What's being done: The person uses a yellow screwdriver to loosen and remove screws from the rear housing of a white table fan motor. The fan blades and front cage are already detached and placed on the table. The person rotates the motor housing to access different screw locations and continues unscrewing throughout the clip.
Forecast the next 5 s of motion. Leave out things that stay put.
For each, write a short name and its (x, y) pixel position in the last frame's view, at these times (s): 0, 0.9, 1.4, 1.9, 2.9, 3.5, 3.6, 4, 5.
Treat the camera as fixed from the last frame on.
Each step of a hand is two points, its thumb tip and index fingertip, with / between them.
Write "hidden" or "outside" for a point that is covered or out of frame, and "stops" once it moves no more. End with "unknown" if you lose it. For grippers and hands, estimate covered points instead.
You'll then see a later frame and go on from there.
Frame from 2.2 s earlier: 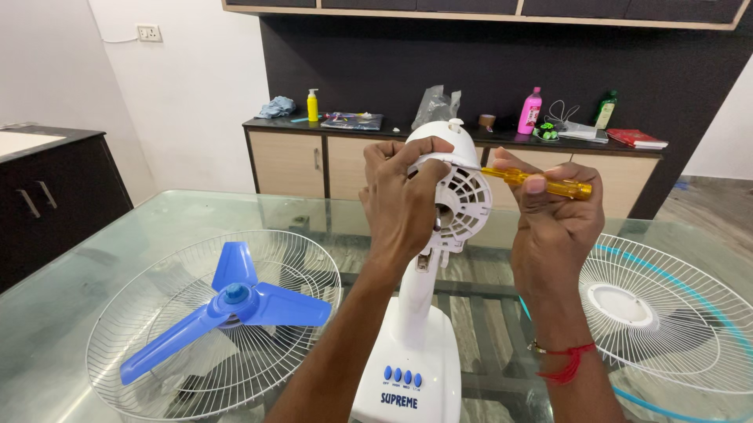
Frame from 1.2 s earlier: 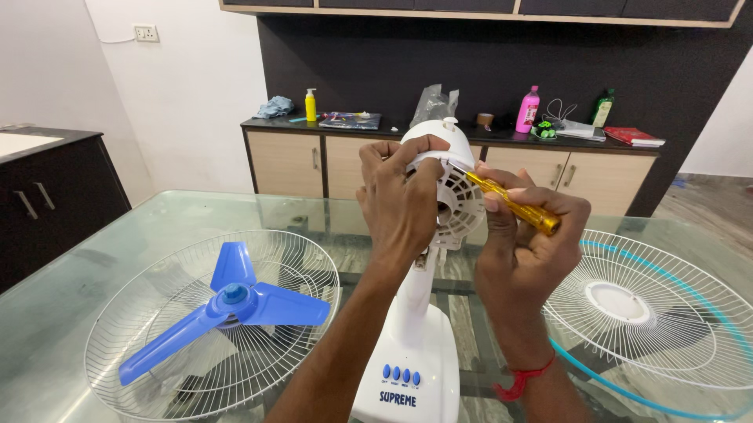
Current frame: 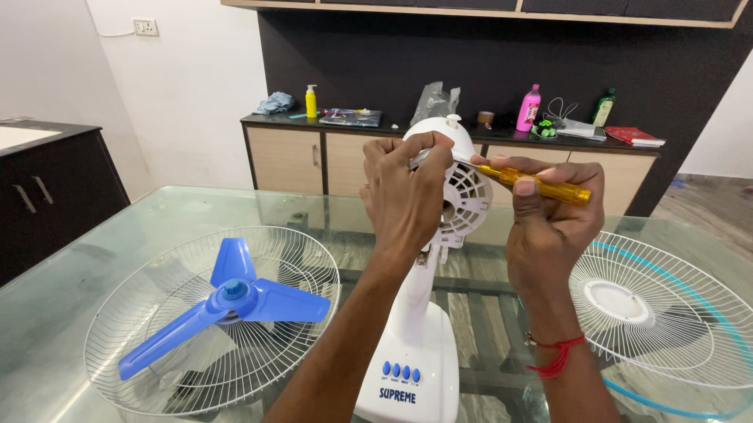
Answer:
yellow screwdriver: (518, 180) (515, 182) (537, 179) (508, 140) (476, 124) (469, 132) (470, 133) (474, 114) (464, 133)
white table fan motor housing on stand: (449, 181) (450, 184) (447, 183) (448, 192) (446, 195) stops
left hand: (446, 153)/(446, 149) (445, 149)/(443, 149) (439, 148)/(436, 145) (430, 155)/(420, 152) (424, 158)/(407, 137) (426, 158)/(418, 141) (425, 159)/(422, 144) (422, 157)/(426, 154) (423, 154)/(425, 162)
right hand: (524, 180)/(542, 179) (532, 183)/(535, 175) (560, 182)/(571, 166) (524, 119)/(538, 105) (477, 108)/(488, 95) (476, 109)/(482, 131) (474, 115)/(486, 138) (465, 105)/(486, 106) (466, 121)/(471, 125)

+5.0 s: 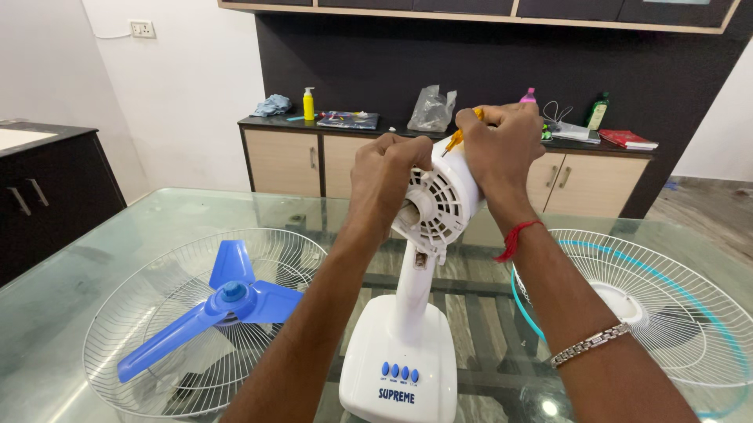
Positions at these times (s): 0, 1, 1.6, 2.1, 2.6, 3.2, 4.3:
yellow screwdriver: (464, 132) (505, 133) (493, 207) (479, 219) (481, 209) (482, 221) (491, 190)
white table fan motor housing on stand: (441, 194) (449, 188) (441, 188) (442, 190) (426, 185) (438, 184) (422, 184)
left hand: (423, 153)/(424, 160) (418, 162)/(428, 150) (417, 176)/(404, 164) (410, 190)/(405, 174) (407, 206)/(391, 184) (428, 253)/(419, 218) (436, 259)/(420, 219)
right hand: (465, 120)/(470, 124) (529, 108)/(547, 109) (486, 209)/(511, 212) (467, 231)/(488, 217) (469, 219)/(488, 208) (467, 220)/(487, 215) (479, 196)/(500, 193)

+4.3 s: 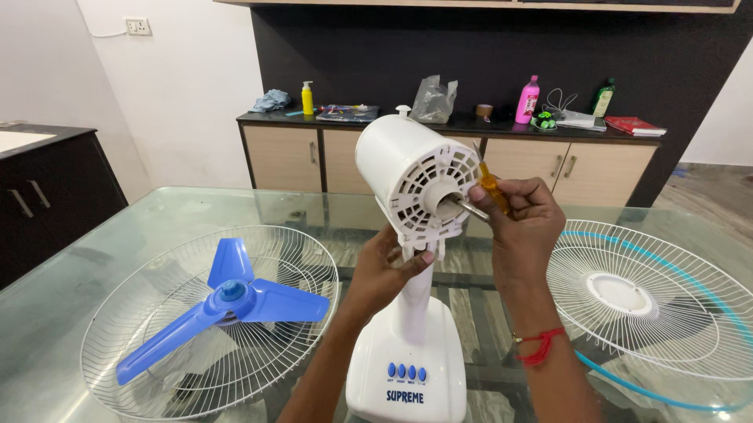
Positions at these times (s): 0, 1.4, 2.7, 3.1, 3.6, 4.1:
yellow screwdriver: (489, 184) (460, 242) (457, 249) (447, 251) (436, 246) (426, 247)
left hand: (435, 256)/(418, 216) (399, 218)/(392, 186) (409, 230)/(402, 188) stops
right hand: (477, 190)/(499, 187) (450, 247)/(469, 225) (450, 250)/(468, 224) (440, 258)/(456, 234) (429, 256)/(443, 247) (417, 258)/(430, 254)

